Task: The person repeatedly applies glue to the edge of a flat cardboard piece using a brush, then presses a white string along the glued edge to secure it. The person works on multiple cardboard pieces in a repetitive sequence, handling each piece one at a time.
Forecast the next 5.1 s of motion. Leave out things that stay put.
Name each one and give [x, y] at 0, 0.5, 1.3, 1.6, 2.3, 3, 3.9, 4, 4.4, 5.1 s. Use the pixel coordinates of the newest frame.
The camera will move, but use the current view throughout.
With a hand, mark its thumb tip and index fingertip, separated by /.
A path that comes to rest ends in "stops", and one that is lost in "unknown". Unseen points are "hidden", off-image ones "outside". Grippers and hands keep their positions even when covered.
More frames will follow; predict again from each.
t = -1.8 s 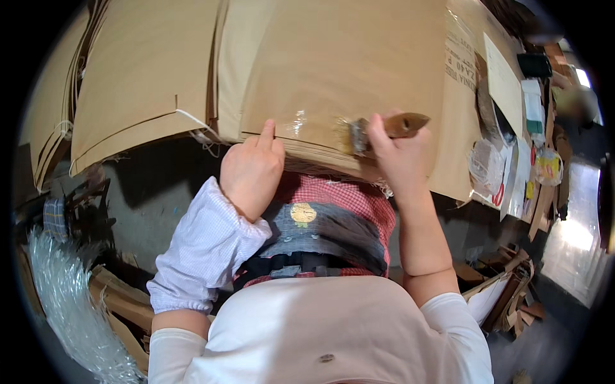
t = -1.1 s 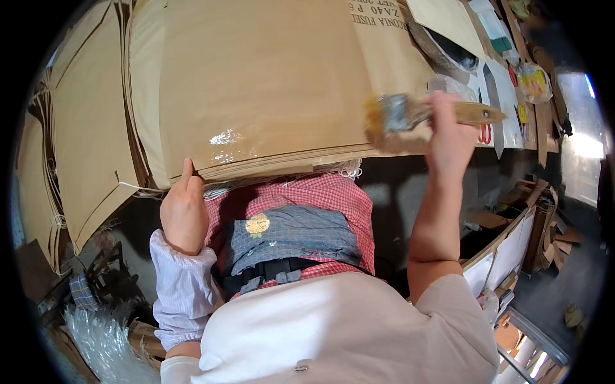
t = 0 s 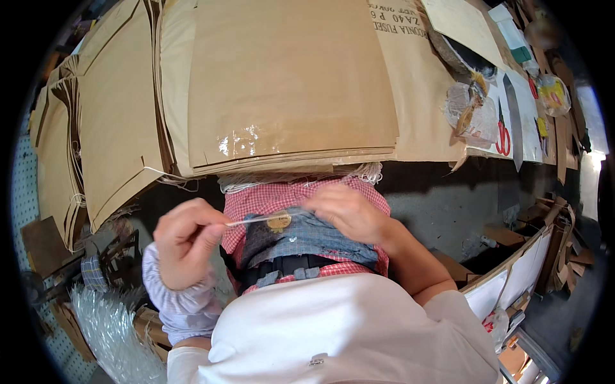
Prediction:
wooden-handled glue brush: [471, 108] [471, 108] [471, 108] [471, 108] [471, 108] [471, 108] [471, 108] [471, 108] [473, 117] [495, 64]
flat brown paper bag: [290, 65] [290, 65] [290, 65] [280, 55] [285, 57] [285, 50] [121, 114] [116, 111] stops
white string: [264, 218] [297, 131] [303, 135] hidden hidden hidden hidden hidden hidden hidden
left hand: [219, 223]/[217, 221] [209, 146]/[208, 145] [219, 161]/[226, 145] [221, 151]/[217, 143] [237, 163]/[199, 130] [213, 156]/[205, 150] [84, 219]/[81, 221] [97, 210]/[93, 209] [203, 148]/[181, 130] [254, 193]/[255, 177]
right hand: [332, 202]/[322, 187] [380, 128]/[381, 127] [371, 131]/[380, 127] [361, 125]/[362, 124] [359, 138]/[384, 110] [417, 136]/[412, 116] [244, 182]/[230, 166] [362, 141]/[352, 129] [478, 123]/[479, 106] [494, 54]/[495, 67]

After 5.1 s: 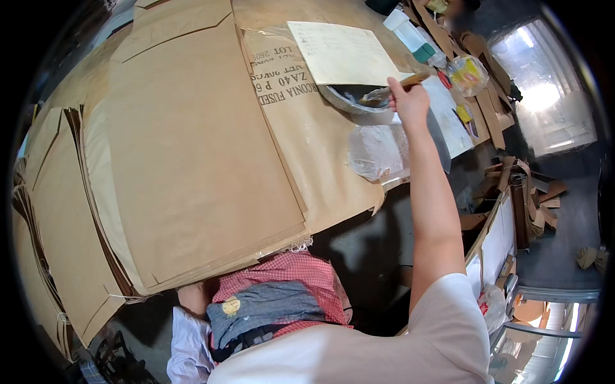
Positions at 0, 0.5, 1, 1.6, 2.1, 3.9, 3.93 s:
wooden-handled glue brush: [393, 89] [307, 168] [179, 263] [267, 216] [374, 142] [372, 169] [372, 169]
flat brown paper bag: [192, 144] [192, 144] [192, 144] [192, 144] [192, 144] [192, 165] [191, 165]
white string: hidden [227, 279] hidden hidden hidden [216, 233] [216, 233]
left hand: [209, 283]/[204, 269] [209, 301]/[207, 299] [181, 295]/[177, 289] [181, 296]/[177, 292] [177, 291]/[175, 293] [167, 266]/[165, 255] [167, 264]/[164, 255]
right hand: [390, 78]/[394, 91] [337, 147]/[336, 151] [186, 263]/[179, 255] [264, 211]/[270, 208] [379, 146]/[376, 136] [279, 206]/[279, 204] [278, 203]/[280, 202]

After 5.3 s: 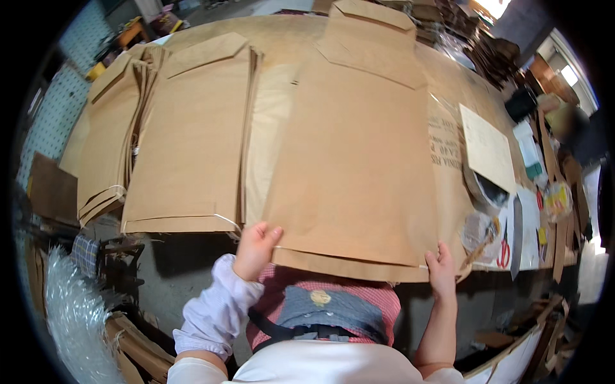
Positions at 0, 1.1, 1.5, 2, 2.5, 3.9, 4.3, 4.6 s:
wooden-handled glue brush: [480, 248] [486, 245] [492, 252] [332, 234] [415, 240] [481, 241] stops
flat brown paper bag: [354, 158] [206, 149] stops
white string: hidden hidden hidden [317, 264] hidden [356, 239] [362, 242] [338, 238]
left hand: [281, 231]/[284, 228] [259, 264]/[258, 264] [289, 267]/[289, 265] [288, 268]/[288, 264] [285, 260]/[287, 255] [282, 226]/[280, 223] [284, 234]/[298, 223] [296, 244]/[300, 226]
right hand: [429, 254]/[430, 240] [488, 256]/[489, 233] [495, 250]/[499, 251] [325, 226]/[328, 232] [414, 230]/[421, 241] [415, 250]/[418, 247] [414, 251]/[423, 247] [406, 248]/[406, 246]

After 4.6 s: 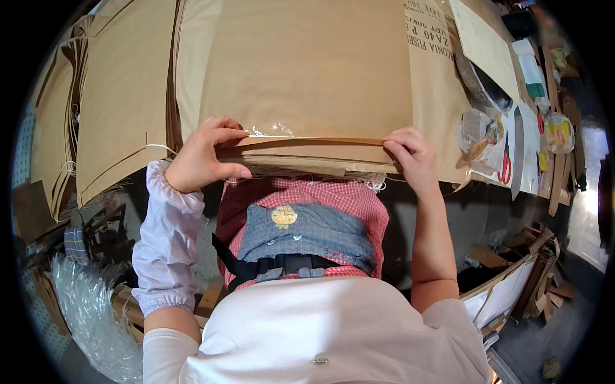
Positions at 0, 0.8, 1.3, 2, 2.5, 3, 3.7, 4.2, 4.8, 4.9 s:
wooden-handled glue brush: [480, 144] [480, 144] [480, 144] [480, 144] [484, 146] [510, 98] [526, 102] [292, 146] [341, 129] [376, 136]
flat brown paper bag: [307, 58] [319, 60] [313, 44] [117, 73] [125, 76] stops
left hand: [241, 155]/[243, 131] [254, 156]/[221, 111] [213, 136]/[213, 136] [75, 175]/[78, 176] [213, 157]/[191, 125] [204, 133]/[189, 110] [253, 180]/[259, 172] [225, 193]/[223, 187] [234, 184]/[230, 183] [233, 184]/[229, 183]
right hand: [388, 145]/[387, 142] [379, 148]/[410, 127] [442, 166]/[439, 139] [177, 125]/[177, 106] [488, 165]/[490, 134] [514, 92]/[513, 100] [535, 92]/[534, 106] [282, 150]/[276, 137] [326, 128]/[331, 124] [366, 130]/[371, 130]

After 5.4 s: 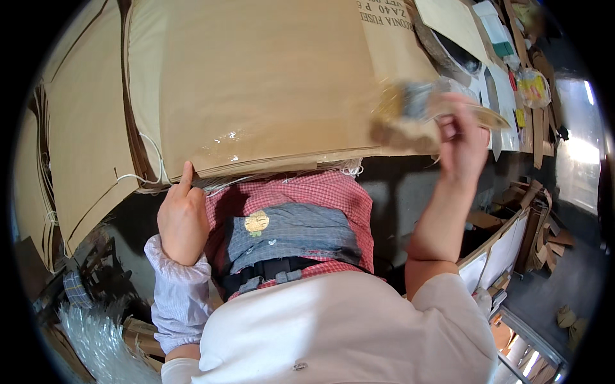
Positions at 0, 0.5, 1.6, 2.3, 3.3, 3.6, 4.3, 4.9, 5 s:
wooden-handled glue brush: [437, 105] [459, 122] [459, 122] [459, 122] [459, 122] [459, 122] [459, 122] [473, 132] [434, 138]
flat brown paper bag: [264, 67] [264, 67] [264, 67] [260, 60] [267, 33] [198, 54] [81, 135] stops
white string: [231, 183] [258, 240] [285, 134] hidden hidden hidden hidden hidden hidden
left hand: [199, 197]/[196, 198] [225, 264]/[226, 257] [186, 169]/[193, 151] [193, 143]/[186, 141] [180, 157]/[177, 147] [138, 200]/[142, 206] [65, 235]/[62, 237] [235, 184]/[235, 179] [236, 185]/[235, 180]
right hand: [457, 103]/[451, 96] [317, 203]/[304, 193] [363, 139]/[380, 138] [351, 116]/[354, 105] [412, 132]/[406, 109] [343, 121]/[342, 105] [318, 151]/[310, 149] [472, 124]/[474, 130] [439, 126]/[440, 132]

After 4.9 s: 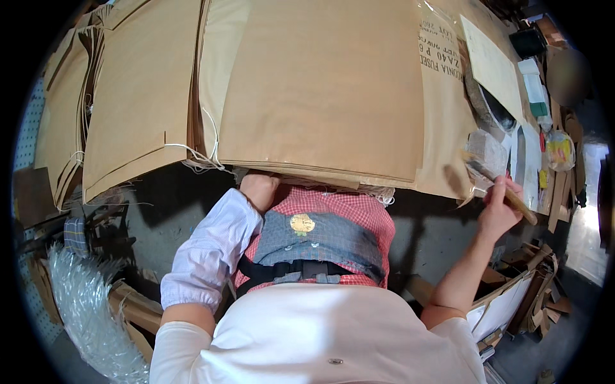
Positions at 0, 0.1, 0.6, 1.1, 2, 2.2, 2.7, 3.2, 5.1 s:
wooden-handled glue brush: [498, 184] [465, 183] [315, 148] [406, 154] [490, 168] stops
flat brown paper bag: [325, 77] [325, 77] [325, 77] [325, 77] [325, 77] [325, 77] [325, 77] [325, 77] [340, 63]
white string: hidden hidden [291, 193] [297, 204] [311, 228] [318, 201] [334, 149] [340, 150] hidden
left hand: [274, 185]/[275, 180] [274, 185]/[274, 181] [261, 205]/[259, 202] [255, 181]/[253, 175] [276, 245]/[268, 241] [214, 189]/[216, 184] [243, 141]/[241, 138] [246, 154]/[262, 140] [241, 148]/[225, 129]
right hand: [499, 177]/[499, 182] [472, 174]/[471, 179] [299, 139]/[302, 140] [399, 143]/[405, 155] [342, 222]/[335, 205] [395, 212]/[387, 206] [411, 161]/[415, 162] [403, 166]/[421, 174] [437, 172]/[439, 151]

